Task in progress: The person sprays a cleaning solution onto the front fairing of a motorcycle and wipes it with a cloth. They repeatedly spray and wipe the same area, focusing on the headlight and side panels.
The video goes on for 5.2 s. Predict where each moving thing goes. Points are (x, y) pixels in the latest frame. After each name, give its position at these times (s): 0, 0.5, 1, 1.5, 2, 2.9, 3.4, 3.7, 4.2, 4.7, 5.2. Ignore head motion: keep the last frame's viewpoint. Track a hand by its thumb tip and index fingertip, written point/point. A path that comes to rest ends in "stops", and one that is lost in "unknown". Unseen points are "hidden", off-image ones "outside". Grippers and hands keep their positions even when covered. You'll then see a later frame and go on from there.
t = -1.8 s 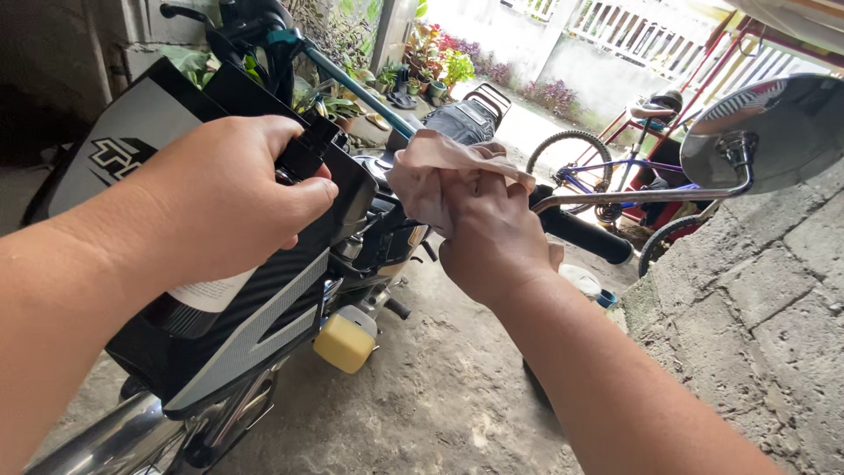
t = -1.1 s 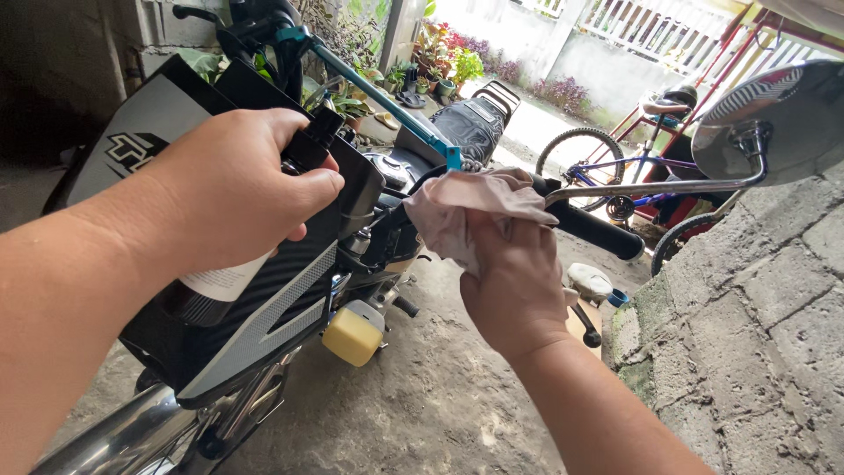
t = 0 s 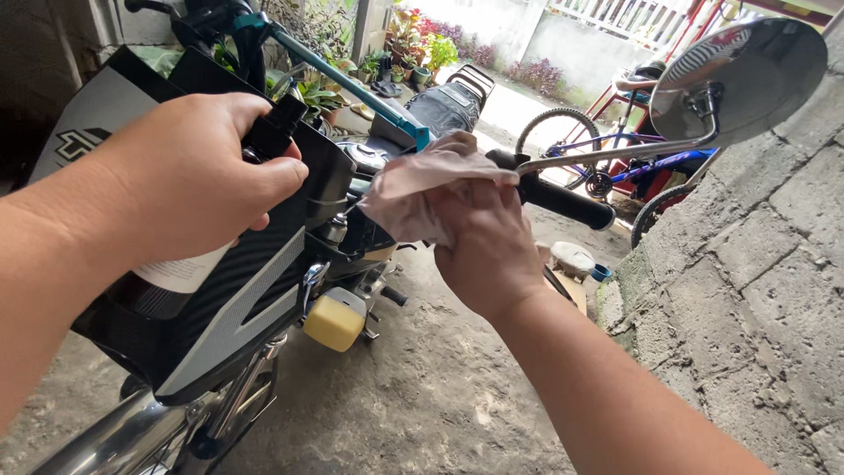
brown spray bottle with white label: (211, 211) (218, 210) (212, 214) (213, 215) (213, 215) (202, 219) (200, 219) (204, 226) (116, 280) (110, 313) (93, 334)
pale pink cloth: (433, 187) (556, 275) (518, 232) (561, 315) (536, 281) (527, 256) (419, 147) (416, 151) (324, 71) (382, 85) (400, 109)
left hand: (296, 171)/(283, 170) (296, 170)/(286, 164) (299, 171)/(287, 175) (299, 171)/(287, 164) (295, 166)/(285, 171) (287, 170)/(276, 172) (292, 169)/(281, 173) (282, 183)/(276, 163) (188, 230)/(140, 155) (174, 260)/(128, 183) (164, 278)/(127, 195)
right hand: (446, 228)/(419, 171) (535, 323)/(528, 256) (496, 285)/(519, 208) (531, 287)/(544, 262) (504, 262)/(511, 240) (500, 306)/(509, 249) (427, 196)/(410, 124) (409, 142)/(403, 110) (329, 94)/(321, 68) (356, 73)/(357, 77) (384, 94)/(371, 69)

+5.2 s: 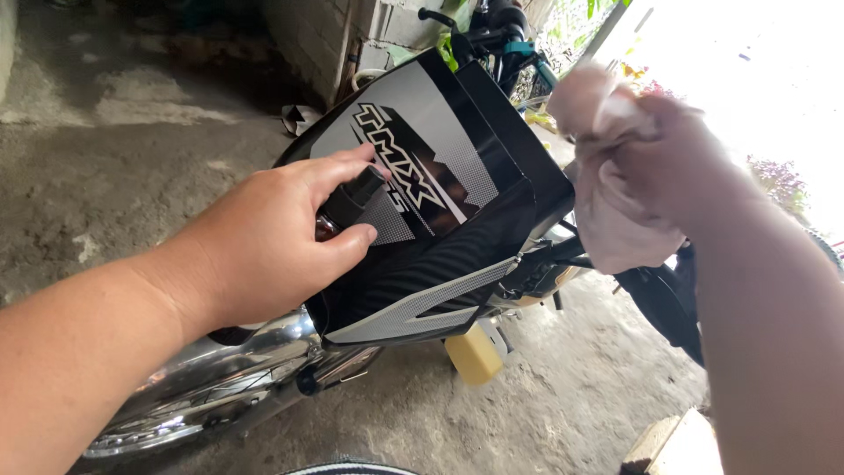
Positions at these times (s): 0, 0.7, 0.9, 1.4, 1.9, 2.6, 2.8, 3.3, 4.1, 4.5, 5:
brown spray bottle with white label: (301, 253) (310, 266) (302, 259) (297, 262) (293, 272) (306, 283) (293, 289) (196, 259) (111, 237) (114, 238) (129, 246)
pale pink cloth: (613, 169) (555, 126) (570, 154) (522, 114) (537, 316) (572, 271) (547, 217) (359, 291) (361, 164) (437, 90) (390, 192)
left hand: (368, 235)/(369, 156) (373, 255)/(396, 168) (364, 255)/(387, 174) (357, 254)/(373, 171) (360, 256)/(377, 168) (367, 255)/(379, 156) (352, 255)/(364, 158) (250, 223)/(241, 168) (164, 194)/(173, 180) (164, 198)/(173, 180) (184, 207)/(191, 192)
right hand: (606, 150)/(600, 121) (521, 105)/(511, 109) (542, 129)/(529, 128) (561, 152)/(550, 95) (550, 328)/(558, 266) (572, 280)/(624, 211) (570, 238)/(603, 172) (363, 318)/(347, 292) (388, 189)/(376, 136) (439, 125)/(440, 95) (375, 258)/(335, 219)

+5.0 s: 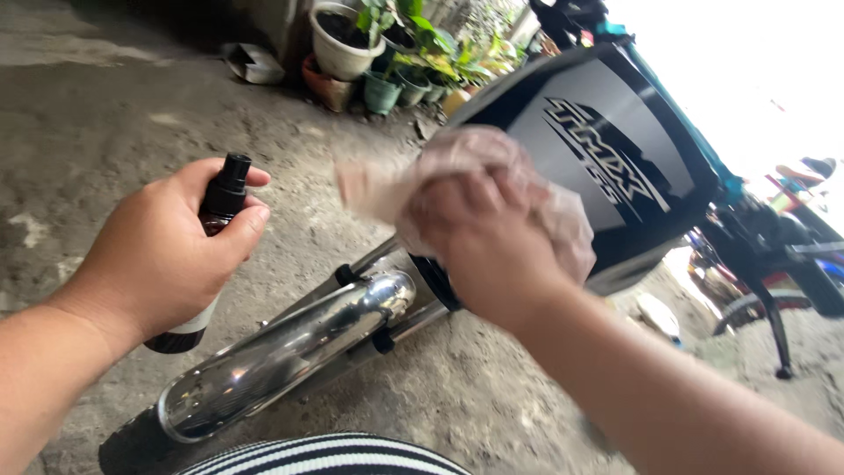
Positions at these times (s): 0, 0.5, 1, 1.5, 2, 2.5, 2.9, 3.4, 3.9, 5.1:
brown spray bottle with white label: (202, 257) (206, 268) (226, 294) (259, 249) (208, 206) (184, 209) (185, 215) (172, 214) (163, 214) (200, 219)
pale pink cloth: (468, 185) (446, 241) (431, 195) (419, 250) (410, 221) (421, 270) (414, 321) (504, 195) (571, 125) (409, 320)
left hand: (266, 209)/(255, 189) (274, 221)/(263, 197) (295, 241)/(279, 215) (325, 220)/(319, 191) (279, 193)/(287, 174) (257, 198)/(270, 183) (248, 200)/(268, 189) (241, 201)/(262, 184) (227, 204)/(248, 192) (263, 211)/(279, 201)
right hand: (454, 249)/(408, 212) (435, 274)/(428, 232) (414, 236)/(393, 198) (402, 302)/(391, 284) (416, 264)/(426, 203) (408, 315)/(406, 263) (411, 343)/(404, 299) (515, 218)/(527, 164) (536, 126)/(586, 99) (441, 282)/(407, 278)

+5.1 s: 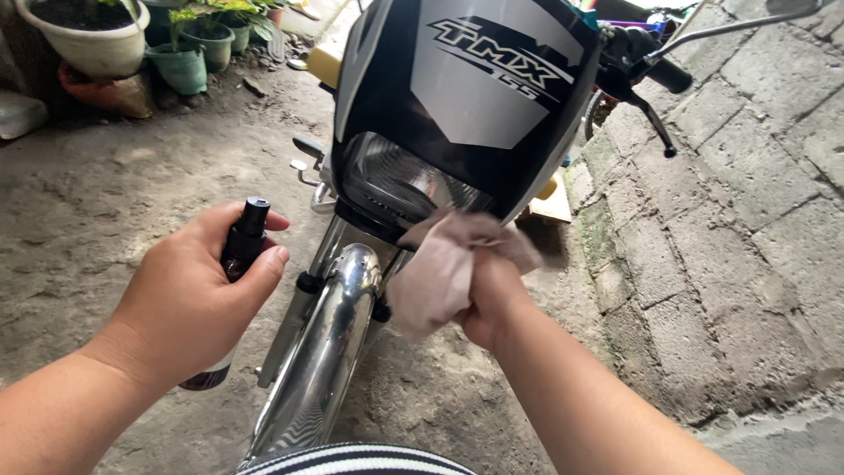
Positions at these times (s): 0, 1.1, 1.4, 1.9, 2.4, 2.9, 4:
brown spray bottle with white label: (227, 297) (348, 293) (370, 327) (365, 306) (338, 296) (262, 299) (200, 208)
pale pink cloth: (448, 264) (472, 275) (462, 297) (455, 296) (447, 273) (386, 242) (337, 219)
left hand: (280, 254)/(279, 236) (426, 262)/(401, 257) (451, 283)/(419, 239) (418, 264)/(406, 256) (403, 242)/(383, 236) (348, 242)/(332, 196) (262, 133)/(268, 152)
right hand: (457, 220)/(425, 233) (531, 226)/(474, 220) (506, 227)/(448, 228) (493, 243)/(454, 251) (509, 214)/(461, 216) (443, 188)/(388, 182) (468, 214)/(471, 226)

